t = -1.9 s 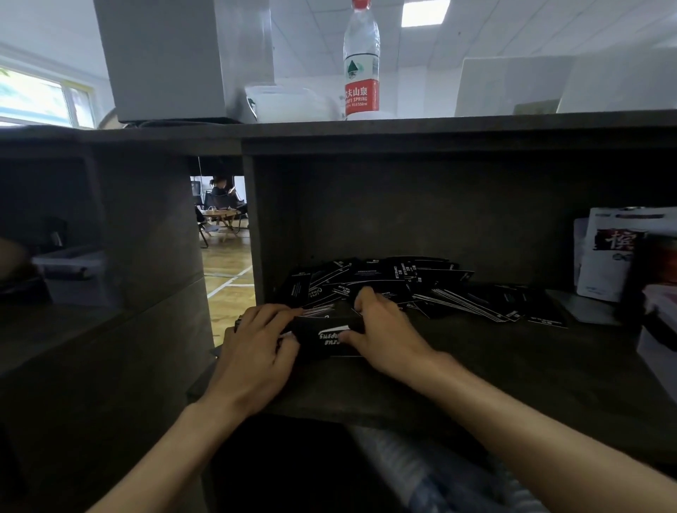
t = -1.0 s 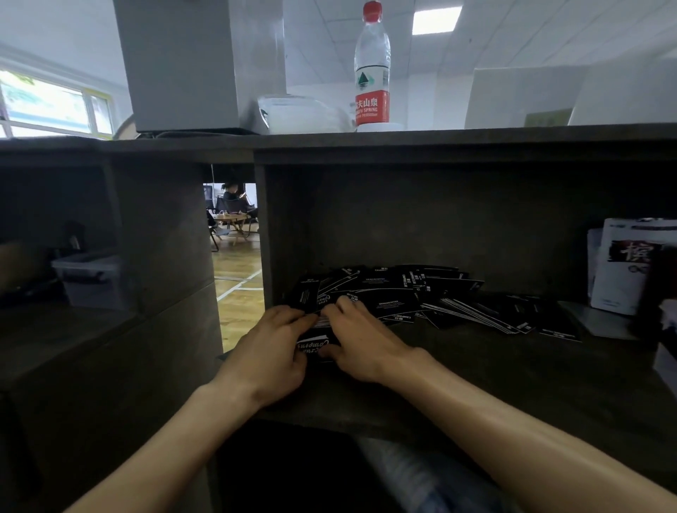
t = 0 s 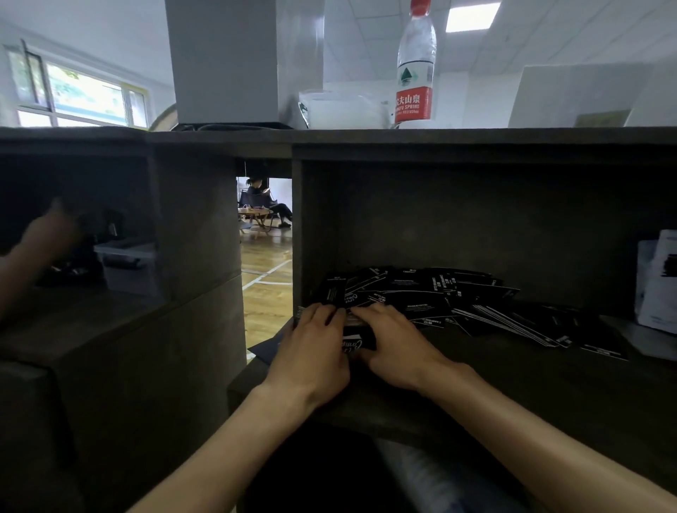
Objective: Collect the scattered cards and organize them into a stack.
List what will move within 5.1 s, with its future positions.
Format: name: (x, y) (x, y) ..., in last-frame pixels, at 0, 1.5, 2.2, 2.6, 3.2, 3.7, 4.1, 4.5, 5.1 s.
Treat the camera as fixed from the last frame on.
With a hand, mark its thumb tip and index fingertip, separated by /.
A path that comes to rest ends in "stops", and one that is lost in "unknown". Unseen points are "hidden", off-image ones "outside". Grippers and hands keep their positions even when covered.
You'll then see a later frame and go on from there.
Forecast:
stack of black cards: (354, 333) (420, 334) (425, 329) (435, 320) (438, 324) (470, 320) (474, 325) (479, 326) (472, 314)
black card with white lettering: (267, 348) (315, 353) hidden hidden hidden hidden hidden hidden hidden
black card with white lettering: hidden hidden hidden (383, 297) (372, 332) (474, 349) hidden hidden hidden
black card with white lettering: hidden hidden hidden hidden hidden hidden hidden (357, 300) (448, 328)
left hand: (339, 347)/(343, 300) (303, 418)/(305, 359) (393, 310)/(392, 311) (384, 303)/(380, 278) (343, 335)/(356, 332) (438, 305)/(438, 315) (451, 292)/(441, 306) (349, 293)/(346, 289) (414, 304)/(428, 305)
right hand: (352, 348)/(347, 300) (417, 342)/(419, 298) (429, 342)/(424, 300) (431, 324)/(440, 292) (431, 327)/(442, 297) (481, 305)/(466, 309) (473, 332)/(472, 298) (474, 329)/(478, 296) (486, 308)/(477, 302)

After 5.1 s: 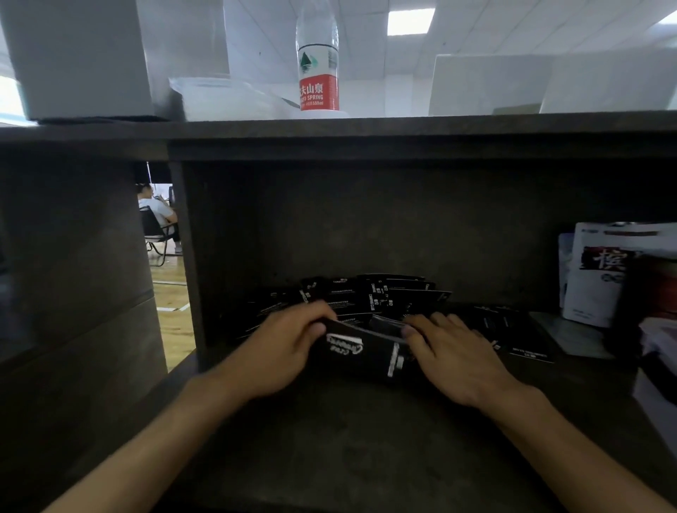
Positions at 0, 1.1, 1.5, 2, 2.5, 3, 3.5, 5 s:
stack of black cards: (394, 330) (394, 345) (391, 330) (391, 345) (409, 347) (422, 349) (418, 334) (461, 347)
black card with white lettering: hidden (296, 289) (377, 353) hidden hidden hidden hidden hidden
black card with white lettering: hidden hidden hidden hidden (334, 329) (339, 331) (382, 363) hidden
left hand: (323, 326)/(339, 326) (272, 289)/(285, 280) (360, 331)/(369, 291) (379, 346)/(369, 298) (384, 369)/(392, 312) (332, 347)/(331, 333) (343, 333)/(361, 326) (322, 324)/(338, 319)
right hand: (405, 323)/(400, 314) (386, 349)/(400, 312) (404, 325)/(400, 312) (388, 352)/(400, 311) (390, 357)/(404, 314) (409, 355)/(429, 323) (421, 329)/(428, 324) (457, 345)/(471, 322)

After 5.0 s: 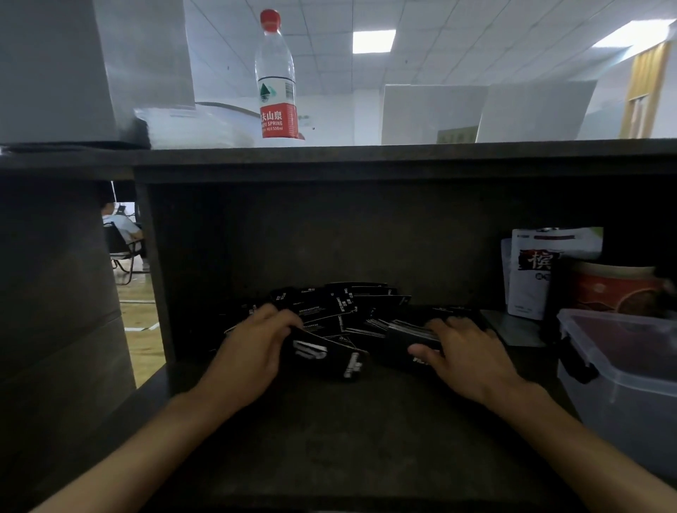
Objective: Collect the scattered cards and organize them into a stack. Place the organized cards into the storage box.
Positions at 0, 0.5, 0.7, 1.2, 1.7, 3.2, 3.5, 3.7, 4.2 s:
stack of black cards: (416, 345) (414, 333) (422, 344) (419, 349) (419, 348) (662, 433) stops
stack of black cards: hidden hidden hidden hidden hidden hidden hidden (436, 337) (438, 351)
black card with white lettering: (326, 354) (404, 356) hidden hidden hidden hidden hidden hidden hidden
left hand: (286, 330)/(301, 326) (361, 339)/(384, 304) (393, 355)/(396, 292) (406, 365)/(410, 310) (390, 364)/(405, 311) (377, 354)/(379, 360) (391, 351)/(394, 340) (457, 346)/(431, 322) (414, 347)/(430, 342)
right hand: (409, 343)/(423, 322) (432, 317)/(424, 334) (422, 345)/(425, 320) (421, 368)/(426, 325) (406, 366)/(420, 326) (632, 333)/(620, 336) (455, 368)/(441, 359) (475, 366)/(471, 361) (448, 362)/(449, 323)

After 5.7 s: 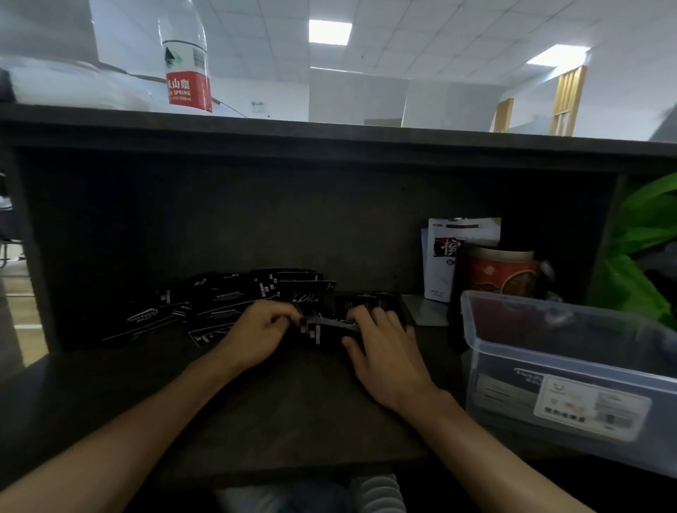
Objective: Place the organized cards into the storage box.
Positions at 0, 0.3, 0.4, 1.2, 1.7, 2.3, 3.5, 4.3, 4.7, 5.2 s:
left hand: (285, 318)/(308, 326) (317, 339)/(329, 320) (314, 335)/(328, 328) (312, 322)/(317, 298) (290, 295)/(294, 292) (318, 335)/(326, 315) (272, 299)/(276, 281) (316, 332)/(292, 303) (315, 330)/(284, 324) (315, 332)/(286, 330)
right hand: (343, 335)/(346, 312) (352, 332)/(359, 320) (348, 336)/(359, 319) (348, 332)/(358, 310) (348, 335)/(361, 310) (347, 332)/(357, 309) (348, 332)/(362, 304) (348, 336)/(360, 312) stops

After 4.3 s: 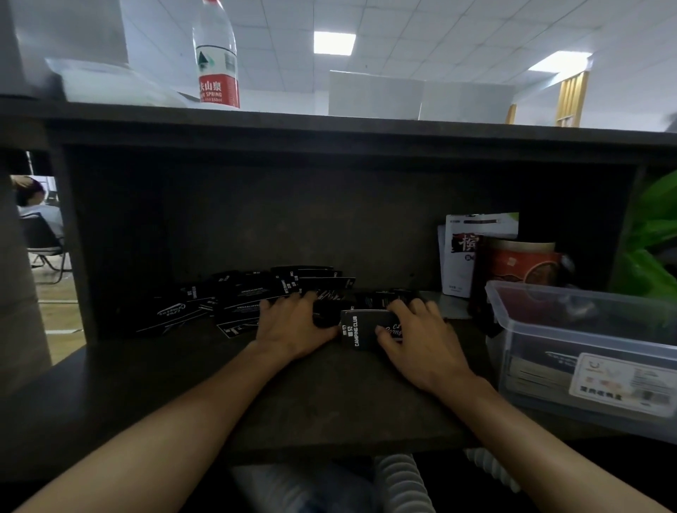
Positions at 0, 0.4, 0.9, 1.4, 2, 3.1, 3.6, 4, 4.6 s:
left hand: (342, 323)/(316, 297) (342, 322)/(310, 316) (342, 323)/(312, 322) (304, 289)/(306, 260) (333, 321)/(326, 303) (329, 316)/(344, 299) (343, 331)/(327, 312) (305, 263)/(312, 263) (322, 317)/(325, 298)
right hand: (376, 325)/(386, 303) (376, 324)/(385, 302) (375, 324)/(385, 301) (376, 324)/(386, 298) (378, 325)/(385, 297) (379, 325)/(393, 288) (377, 326)/(387, 300) (377, 325)/(392, 294) (377, 321)/(387, 298)

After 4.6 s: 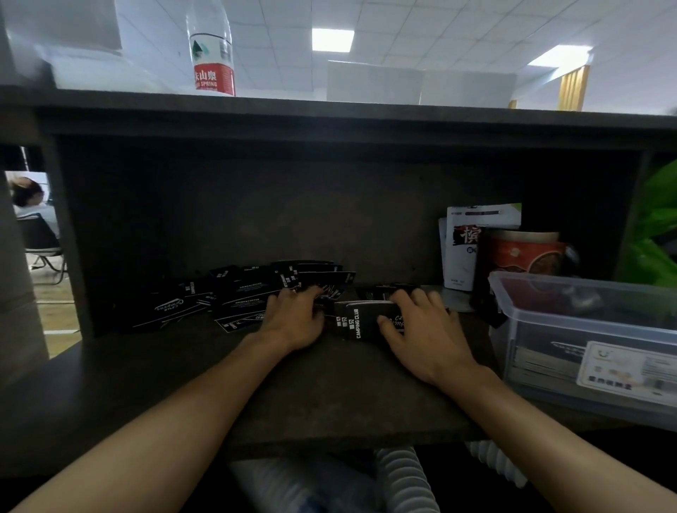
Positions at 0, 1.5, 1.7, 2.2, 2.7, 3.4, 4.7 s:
stack of black cards: (369, 320) (370, 324) (367, 324) (330, 316) (334, 317) (337, 320) (337, 313)
black card with white lettering: hidden (282, 294) (334, 308) hidden hidden hidden hidden
left hand: (322, 311)/(325, 292) (232, 258)/(254, 270) (304, 294)/(326, 304) (280, 278)/(279, 275) (303, 322)/(281, 308) (267, 292)/(285, 300) (291, 279)/(304, 276)
right hand: (378, 313)/(388, 291) (377, 314)/(390, 302) (374, 316)/(387, 291) (328, 309)/(337, 292) (334, 310)/(345, 297) (324, 316)/(347, 279) (331, 306)/(349, 288)

